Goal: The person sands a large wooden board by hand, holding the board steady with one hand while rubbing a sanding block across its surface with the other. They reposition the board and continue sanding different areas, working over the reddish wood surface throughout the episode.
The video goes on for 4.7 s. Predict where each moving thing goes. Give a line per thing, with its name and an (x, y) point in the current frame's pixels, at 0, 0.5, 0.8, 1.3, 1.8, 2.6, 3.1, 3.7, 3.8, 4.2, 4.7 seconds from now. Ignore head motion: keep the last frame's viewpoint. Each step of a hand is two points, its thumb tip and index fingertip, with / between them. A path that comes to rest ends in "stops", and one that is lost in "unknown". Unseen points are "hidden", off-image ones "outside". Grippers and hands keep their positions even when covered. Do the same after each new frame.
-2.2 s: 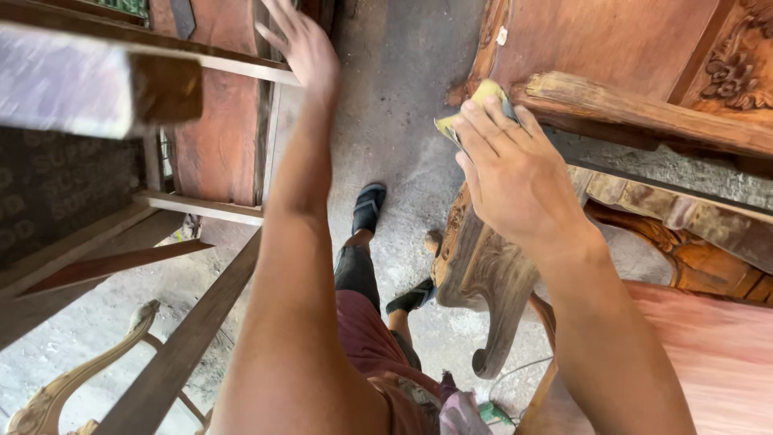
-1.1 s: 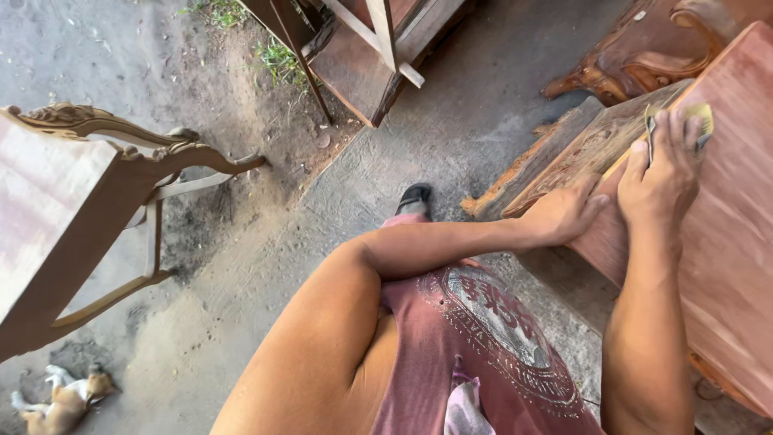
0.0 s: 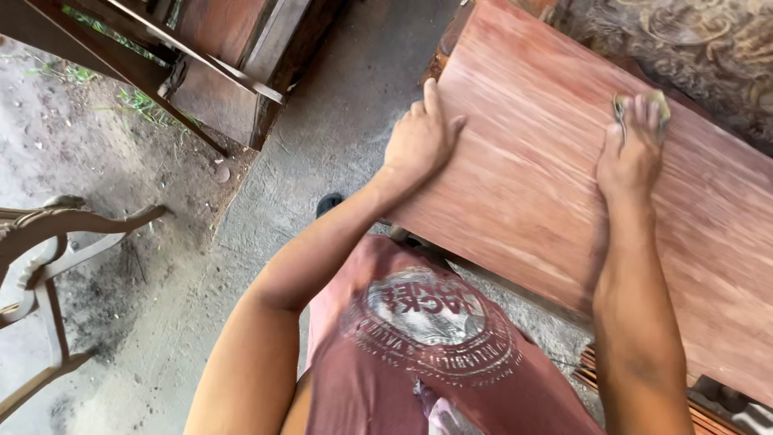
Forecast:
folded yellow and gray sandpaper: (641, 110) (663, 142) (541, 70) (506, 33) (484, 39) (492, 59) (546, 98) (511, 23) (529, 43) (512, 27) (513, 18)
large reddish wooden board: (604, 193) (617, 196) (621, 203) (614, 194) (604, 196) (602, 195) (600, 192) (598, 194) (597, 197) (609, 201) (608, 201)
left hand: (465, 118)/(425, 76) (450, 124)/(422, 85) (455, 134)/(427, 92) (471, 149)/(434, 85) (474, 151)/(435, 82) (470, 168)/(431, 78) (470, 167)/(431, 79) (466, 166)/(432, 77) (466, 166)/(432, 78) (476, 140)/(434, 73) (486, 130)/(443, 66)
right hand: (601, 118)/(608, 94) (640, 137)/(646, 110) (543, 95)/(554, 68) (506, 66)/(508, 58) (483, 77)/(487, 60) (487, 99)/(489, 79) (502, 110)/(509, 88) (501, 57)/(508, 37) (520, 80)/(529, 75) (511, 53)/(519, 45) (513, 52)/(518, 44)

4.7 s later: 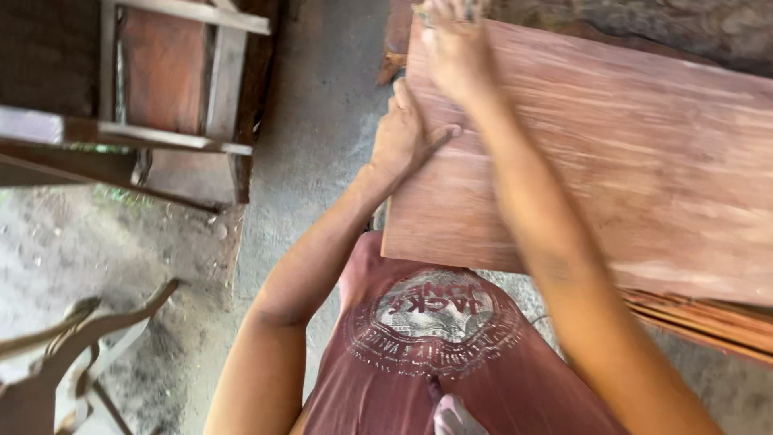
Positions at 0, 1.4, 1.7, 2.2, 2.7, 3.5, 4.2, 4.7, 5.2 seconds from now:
folded yellow and gray sandpaper: (449, 10) (510, 28) (476, 26) (480, 22) (428, 8) (478, 25) (485, 36) (443, 20) (479, 17)
large reddish wooden board: (598, 160) (583, 159) (577, 154) (580, 160) (590, 158) (576, 162) (585, 163) stops
right hand: (460, 43)/(462, 33) (477, 51)/(472, 25) (460, 56)/(452, 36) (456, 52)/(450, 32) (431, 47)/(425, 25) (451, 53)/(447, 24) (454, 49)/(451, 31) (444, 45)/(440, 27) (445, 42)/(443, 12)

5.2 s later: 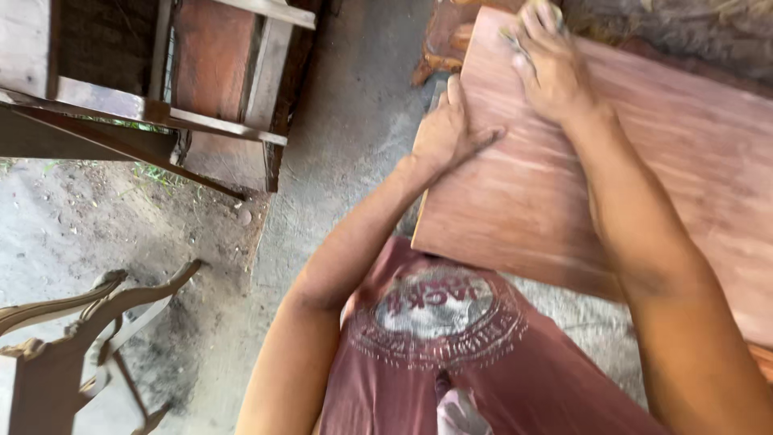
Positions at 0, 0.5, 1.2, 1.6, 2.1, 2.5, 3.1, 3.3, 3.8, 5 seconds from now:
folded yellow and gray sandpaper: (535, 25) (493, 8) (489, 14) (495, 30) (519, 57) (547, 53) (595, 52) (552, 100) (520, 173) (675, 312)
large reddish wooden board: (628, 181) (623, 175) (623, 177) (622, 177) (631, 176) (625, 181) (640, 185) (640, 189) (644, 217) (704, 216)
left hand: (504, 132)/(448, 73) (502, 131)/(449, 75) (499, 128)/(444, 68) (497, 129)/(448, 73) (488, 116)/(448, 77) (499, 128)/(450, 83) (485, 127)/(447, 83) (463, 122)/(441, 81) (450, 124)/(457, 94) (623, 343)/(616, 285)
right hand: (497, 48)/(498, 18) (488, 43)/(484, 15) (480, 57)/(479, 27) (496, 58)/(488, 40) (492, 77)/(484, 58) (507, 62)/(499, 46) (577, 76)/(573, 75) (545, 119)/(544, 116) (538, 203)/(536, 181) (697, 309)/(699, 304)

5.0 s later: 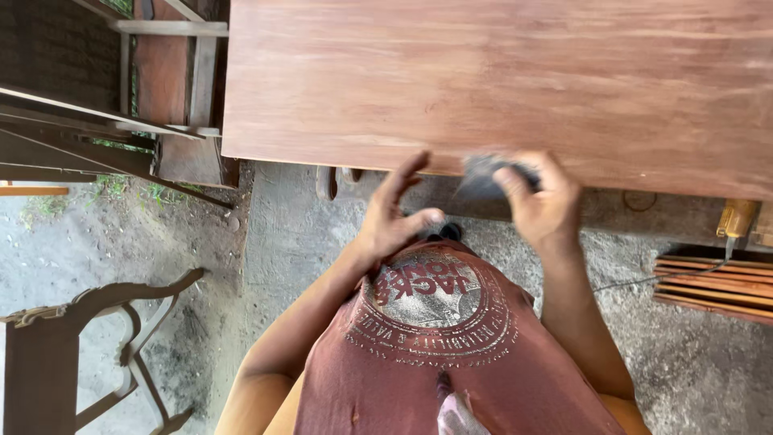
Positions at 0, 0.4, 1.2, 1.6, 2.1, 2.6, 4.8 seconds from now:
folded yellow and gray sandpaper: (493, 176) (444, 167) (538, 27) outside outside outside hidden
large reddish wooden board: (519, 79) (519, 79) (504, 75) (517, 80) (520, 84) (517, 77) (494, 59)
left hand: (433, 215)/(419, 157) (419, 161)/(453, 155) (526, 59)/(529, 32) outside outside outside (324, 65)/(298, 36)
right hand: (509, 167)/(515, 162) (454, 136)/(462, 127) outside outside outside outside outside

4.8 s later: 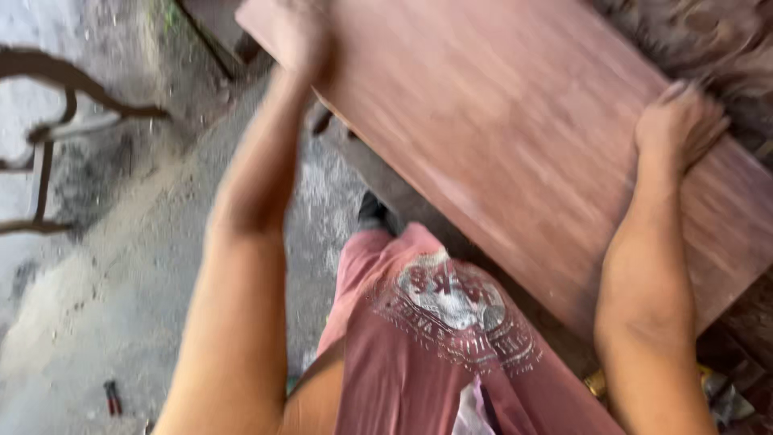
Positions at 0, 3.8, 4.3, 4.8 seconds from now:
folded yellow and gray sandpaper: hidden hidden (383, 65) (540, 257)
large reddish wooden board: (519, 133) (509, 145) stops
right hand: (686, 83)/(683, 92) (688, 96)/(683, 110) (679, 97)/(680, 102) (707, 165)/(706, 162)

